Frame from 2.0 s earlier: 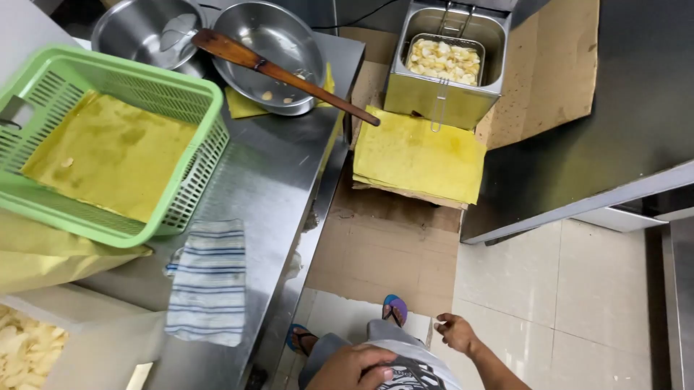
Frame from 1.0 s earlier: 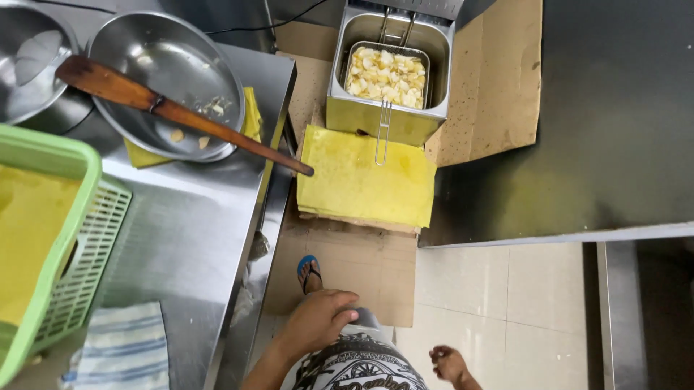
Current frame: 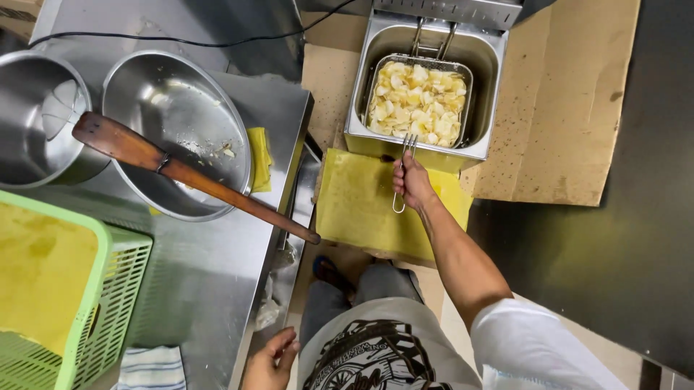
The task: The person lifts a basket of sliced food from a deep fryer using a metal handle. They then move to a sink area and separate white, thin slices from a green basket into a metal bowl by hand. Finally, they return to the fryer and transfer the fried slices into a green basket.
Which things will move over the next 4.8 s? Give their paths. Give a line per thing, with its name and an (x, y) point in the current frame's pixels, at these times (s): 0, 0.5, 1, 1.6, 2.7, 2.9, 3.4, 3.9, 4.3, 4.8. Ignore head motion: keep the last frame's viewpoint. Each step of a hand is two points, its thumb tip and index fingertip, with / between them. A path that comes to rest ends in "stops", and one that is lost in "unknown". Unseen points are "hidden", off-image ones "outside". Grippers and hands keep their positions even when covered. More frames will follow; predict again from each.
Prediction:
wire fryer basket of chips: (419, 102) (419, 102) (420, 102) (416, 101) (437, 52) (434, 43) (415, 48) (408, 56) (393, 69) (355, 92)
left hand: (296, 343)/(293, 330) (295, 321)/(291, 308) (292, 312)/(290, 297) (291, 305)/(292, 295) (301, 287)/(303, 279) (302, 286)/(304, 275) (294, 293)/(297, 289) (296, 285)/(298, 276) (292, 283)/(293, 271) (260, 264)/(260, 249)
right hand: (408, 150)/(398, 165) (406, 157)/(398, 172) (403, 171)/(396, 183) (408, 167)/(399, 184) (427, 142)/(427, 157) (428, 132)/(428, 146) (428, 116)/(426, 124) (431, 101)/(427, 108) (457, 140)/(419, 154) (249, 241)/(246, 187)

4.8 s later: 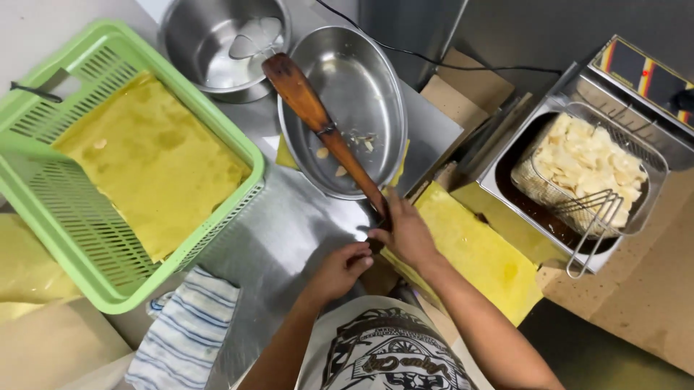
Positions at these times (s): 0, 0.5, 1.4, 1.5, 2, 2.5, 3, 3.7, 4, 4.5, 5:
wire fryer basket of chips: (588, 170) (588, 170) (649, 198) (654, 193) (656, 189) (651, 178) (651, 176) (633, 175) (625, 173) (598, 173) (592, 175)
mesh skimmer with long wooden handle: (326, 130) (408, 156) outside outside (670, 308) (668, 262) (647, 291) outside outside outside outside
left hand: (371, 260)/(369, 245) (384, 275)/(387, 263) (655, 246)/(645, 256) outside/(693, 238) outside outside outside (659, 235)/(650, 238) (625, 246)/(624, 246) (563, 268)/(561, 263) (563, 270)/(557, 272)
right hand: (369, 234)/(390, 187) (436, 287)/(419, 269) outside outside outside outside outside outside outside outside outside

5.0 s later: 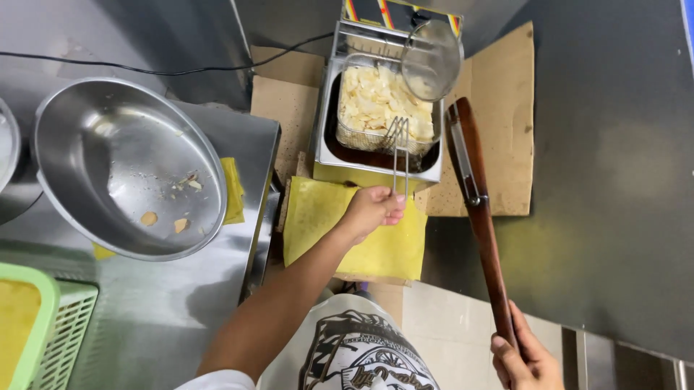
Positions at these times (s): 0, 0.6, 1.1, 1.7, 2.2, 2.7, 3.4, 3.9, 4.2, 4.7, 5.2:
wire fryer basket of chips: (386, 108) (377, 111) (377, 111) (394, 97) (427, 51) (420, 44) (397, 61) (406, 53) (396, 87) (407, 84) (407, 85)
mesh skimmer with long wooden handle: (477, 200) (218, 165) (95, 195) stops
left hand: (403, 197)/(402, 200) (304, 231)/(309, 216) (194, 252)/(182, 241) (364, 165)/(363, 164) (429, 163)/(420, 163) (427, 178)/(419, 175) (409, 174)/(399, 170) (413, 178)/(405, 175) (409, 177)/(401, 177) (419, 176)/(413, 180) (419, 193)/(414, 192)
right hand: (497, 341)/(510, 301) (345, 255)/(329, 221) (232, 255)/(223, 224) (412, 154)/(390, 155) (420, 161)/(406, 165) (418, 170)/(406, 177) (400, 160)/(391, 168) (398, 167)/(391, 177) (398, 167)/(392, 178) (406, 171)/(401, 184) (401, 178)/(403, 188)

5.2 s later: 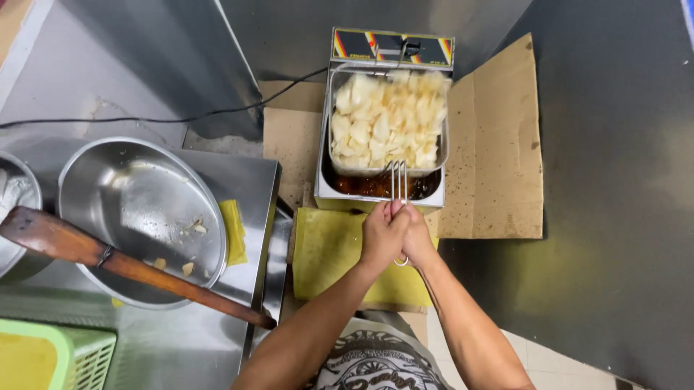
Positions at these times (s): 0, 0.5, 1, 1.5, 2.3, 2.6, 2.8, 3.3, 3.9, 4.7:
wire fryer basket of chips: (388, 119) (399, 99) (400, 109) (392, 107) (382, 132) (386, 121) (386, 128) (380, 133) stops
left hand: (407, 229)/(403, 227) (408, 217)/(403, 215) (416, 226)/(410, 224) (409, 227)/(404, 225) (405, 220)/(400, 222) (413, 193)/(402, 198) (411, 175)/(401, 187) (377, 269)/(371, 262) (346, 324)/(337, 314) outside/(360, 383)
right hand: (389, 214)/(391, 225) (398, 210)/(398, 220) (407, 217)/(403, 228) (399, 220)/(394, 232) (401, 212)/(390, 226) (404, 186)/(392, 201) (402, 170)/(388, 188) (414, 274)/(405, 291) (432, 322)/(435, 331) outside

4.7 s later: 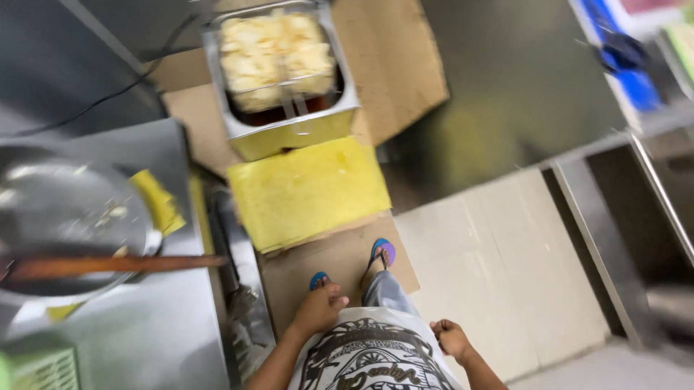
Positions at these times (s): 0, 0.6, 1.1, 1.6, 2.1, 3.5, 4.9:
handful of thin white slices: hidden hidden hidden hidden hidden (671, 83) outside
left hand: (346, 300)/(341, 291) (466, 295)/(455, 283) (552, 271)/(533, 262) (618, 200)/(599, 195) (660, 156)/(634, 156) (672, 73)/(658, 77) outside
right hand: (432, 322)/(437, 333) (508, 355)/(504, 361) (546, 354)/(540, 359) (594, 319)/(590, 323) outside (673, 94)/(670, 86) outside

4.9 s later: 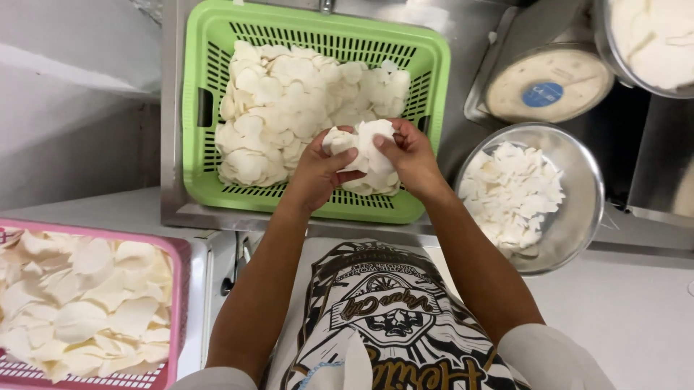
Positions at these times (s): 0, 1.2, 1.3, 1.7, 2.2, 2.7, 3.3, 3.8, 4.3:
handful of thin white slices: (359, 148) (350, 153) (346, 154) (332, 152) (275, 158) (140, 142) (169, 90) (191, 94) (195, 97)
round white slice: hidden (413, 159) (410, 153) (395, 143) (338, 136) (238, 83) hidden hidden hidden
left hand: (358, 150)/(351, 133) (365, 157)/(348, 135) (359, 157)/(342, 135) (345, 155)/(329, 134) (288, 157)/(268, 137) (151, 137)/(127, 127) (182, 86)/(160, 72) (204, 86)/(193, 71) (205, 93)/(195, 77)
right hand: (373, 141)/(376, 127) (411, 149)/(413, 138) (415, 142)/(415, 143) (400, 139)/(400, 132) (330, 126)/(336, 119) (238, 72)/(246, 63) (203, 58)/(218, 57) (216, 61)/(227, 64) (222, 60)/(235, 54)

